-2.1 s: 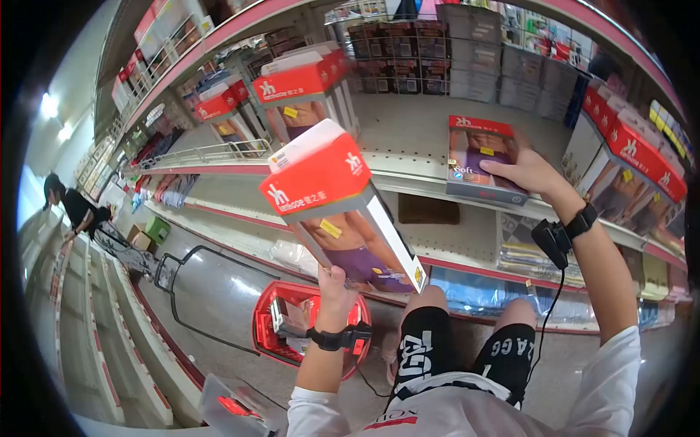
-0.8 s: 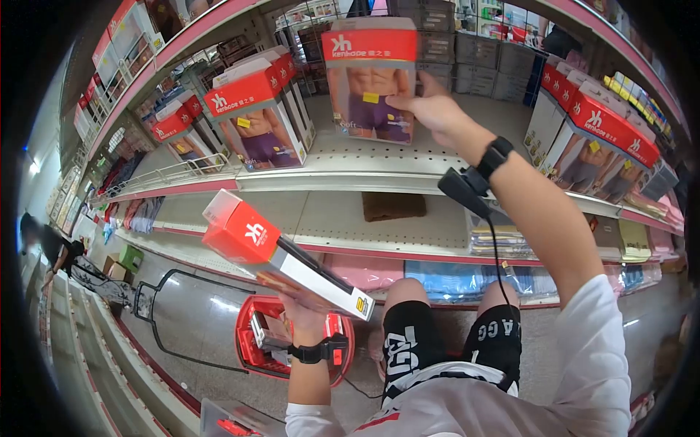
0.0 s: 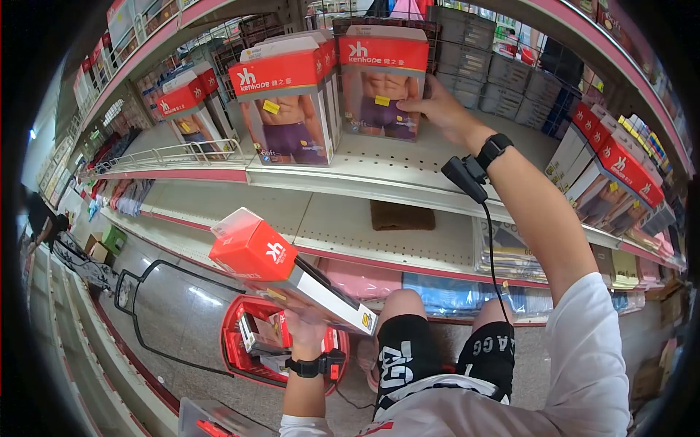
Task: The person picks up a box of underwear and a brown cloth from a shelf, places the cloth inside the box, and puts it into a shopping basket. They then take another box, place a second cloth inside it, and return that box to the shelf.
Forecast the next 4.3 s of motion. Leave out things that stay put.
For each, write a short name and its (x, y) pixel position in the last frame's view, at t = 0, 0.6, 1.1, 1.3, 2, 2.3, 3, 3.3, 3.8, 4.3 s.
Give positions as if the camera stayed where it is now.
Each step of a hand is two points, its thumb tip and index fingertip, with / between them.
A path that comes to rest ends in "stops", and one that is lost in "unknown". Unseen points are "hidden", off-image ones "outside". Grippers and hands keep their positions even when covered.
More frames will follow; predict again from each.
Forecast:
red-topped purple underwear box: (383, 82) (383, 83) (394, 29) (394, 29) (394, 29) (394, 29) (394, 29) (394, 29) (394, 29) hidden
red-topped purple underwear box bundle: (290, 273) (295, 272) (316, 262) (356, 243) (410, 104) (386, 112) (377, 108) (378, 109) (384, 110) hidden
left hand: (281, 314)/(291, 282) (284, 316)/(294, 280) (314, 309)/(313, 271) (343, 295)/(330, 264) (372, 282)/(368, 274) (372, 287)/(368, 281) (371, 289)/(367, 283) unknown
right hand: (399, 105)/(408, 82) (401, 95)/(420, 69) (440, 125)/(435, 106) (427, 286)/(418, 223) (449, 121)/(453, 90) (425, 129)/(433, 97) (417, 124)/(426, 91) (415, 133)/(427, 94) (472, 129)/(471, 118) (495, 322)/(496, 320)

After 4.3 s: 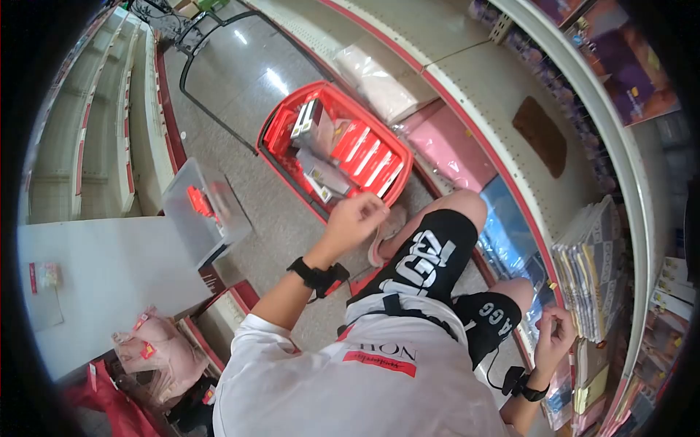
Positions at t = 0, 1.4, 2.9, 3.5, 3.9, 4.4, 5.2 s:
gray and red navy underwear box: (323, 175) (358, 151) (328, 177) stops
red-topped purple underwear box: (304, 122) hidden (322, 120) (313, 95) (514, 170) (578, 367) (562, 374)
left hand: (386, 213)/(381, 212) (324, 137)/(319, 124) (319, 138)/(301, 128) (280, 94)/(266, 93) (411, 187)/(389, 159) (501, 374)/(509, 388) (548, 207)/(559, 183)
right hand: (544, 314)/(546, 313) (541, 349)/(543, 347) (537, 342)/(538, 340) (534, 331)/(535, 330) (532, 333)/(534, 329) (536, 372)/(536, 348) (535, 383)/(538, 357)

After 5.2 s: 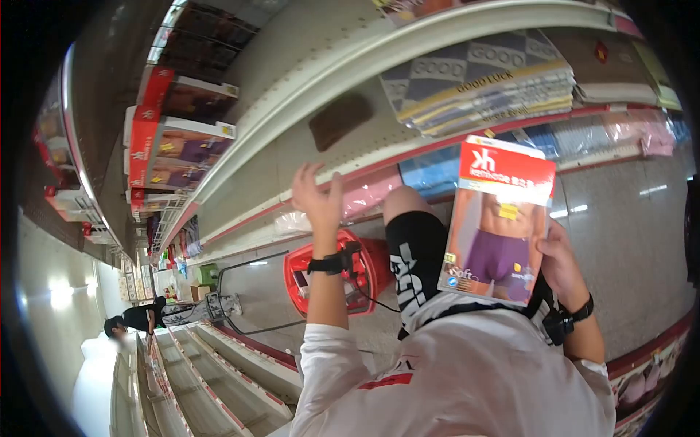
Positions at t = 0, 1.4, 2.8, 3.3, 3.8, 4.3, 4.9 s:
red-topped purple underwear box: (498, 221) (508, 195) (418, 143) (446, 150) (402, 143) (396, 166) (389, 190)
brown fuzzy cloth: (340, 120) (304, 161) (446, 205) (430, 205) (461, 210) (475, 200) (590, 161)
left hand: (339, 176)/(318, 164) (279, 178)/(275, 170) (458, 261)/(439, 196) (426, 235)/(398, 170) (465, 255)/(458, 206) (410, 234)/(401, 180) (389, 232)/(367, 193)
right hand: (539, 243)/(521, 213) (551, 215)/(535, 190) (472, 208)/(461, 179) (465, 216)/(455, 192) (473, 287)/(456, 211) (499, 230)/(477, 197) (618, 188)/(598, 149)

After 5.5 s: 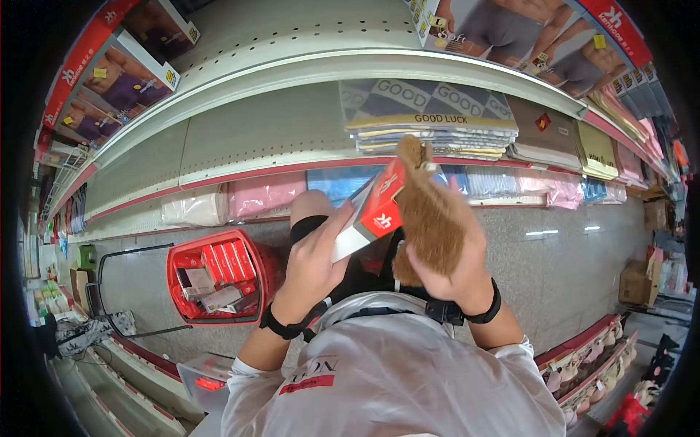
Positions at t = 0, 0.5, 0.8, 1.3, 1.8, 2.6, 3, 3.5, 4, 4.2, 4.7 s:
red-topped purple underwear box: (372, 210) (385, 218) (367, 224) (379, 230) (370, 265) (360, 228) (375, 233) (379, 245) (395, 218) (383, 222) (354, 270)
brown fuzzy cloth: (429, 213) (447, 191) (425, 220) (477, 175) (418, 226) (477, 204) (477, 180) (441, 206) (478, 192) (456, 193) (350, 190)
left hand: (352, 246)/(347, 212) (352, 255)/(353, 220) (350, 249)/(345, 216) (346, 274)/(337, 238) (361, 278)/(365, 248) (330, 272)/(322, 240) (341, 272)/(335, 237) (358, 275)/(348, 245) (361, 251)/(350, 224) (362, 252)/(354, 223) (339, 241)/(294, 197)
right hand: (409, 254)/(422, 201) (431, 210)/(443, 175) (404, 255)/(414, 210) (521, 182)/(490, 154) (399, 262)/(417, 209) (479, 210)/(484, 194) (528, 195)/(485, 171) (432, 233)/(442, 188) (503, 207)/(478, 184) (458, 221)/(451, 183) (351, 254)/(337, 212)

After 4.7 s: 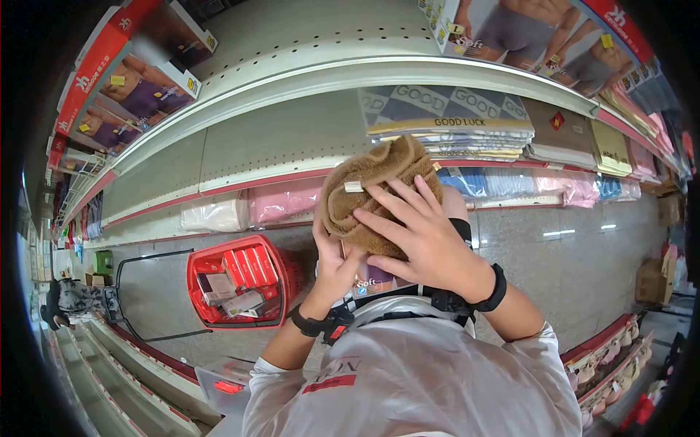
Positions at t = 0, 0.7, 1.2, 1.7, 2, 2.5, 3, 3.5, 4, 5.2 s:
brown fuzzy cloth: (377, 194) (354, 194) (353, 195) (352, 199) stops
left hand: (365, 245)/(320, 202) (330, 237)/(309, 215) (332, 243)/(308, 218) (333, 248)/(308, 222) (326, 246)/(303, 225) (331, 245)/(306, 220) (332, 249)/(313, 225) (332, 252)/(312, 227) (330, 251)/(305, 224) (331, 251)/(302, 224)
right hand: (379, 257)/(365, 216) outside outside outside (466, 284)/(455, 281) (445, 253)/(440, 244) outside outside/(552, 428) (570, 429)/(564, 417) outside/(543, 428)

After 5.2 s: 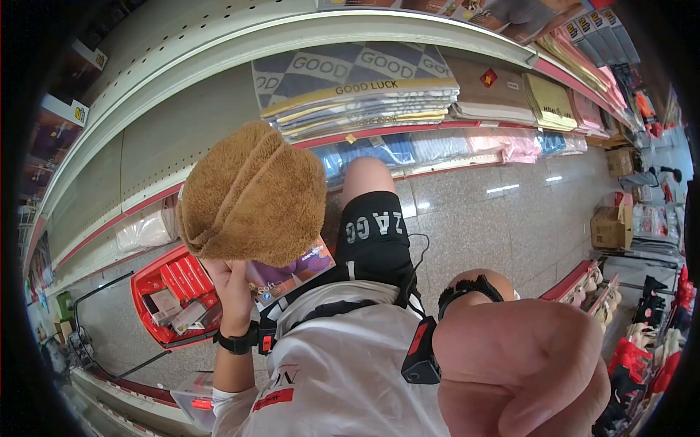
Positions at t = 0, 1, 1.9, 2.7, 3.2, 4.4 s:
right hand: outside (422, 169)/(404, 156) (400, 293)/(410, 288) outside (565, 433)/outside (513, 415)/(540, 357)

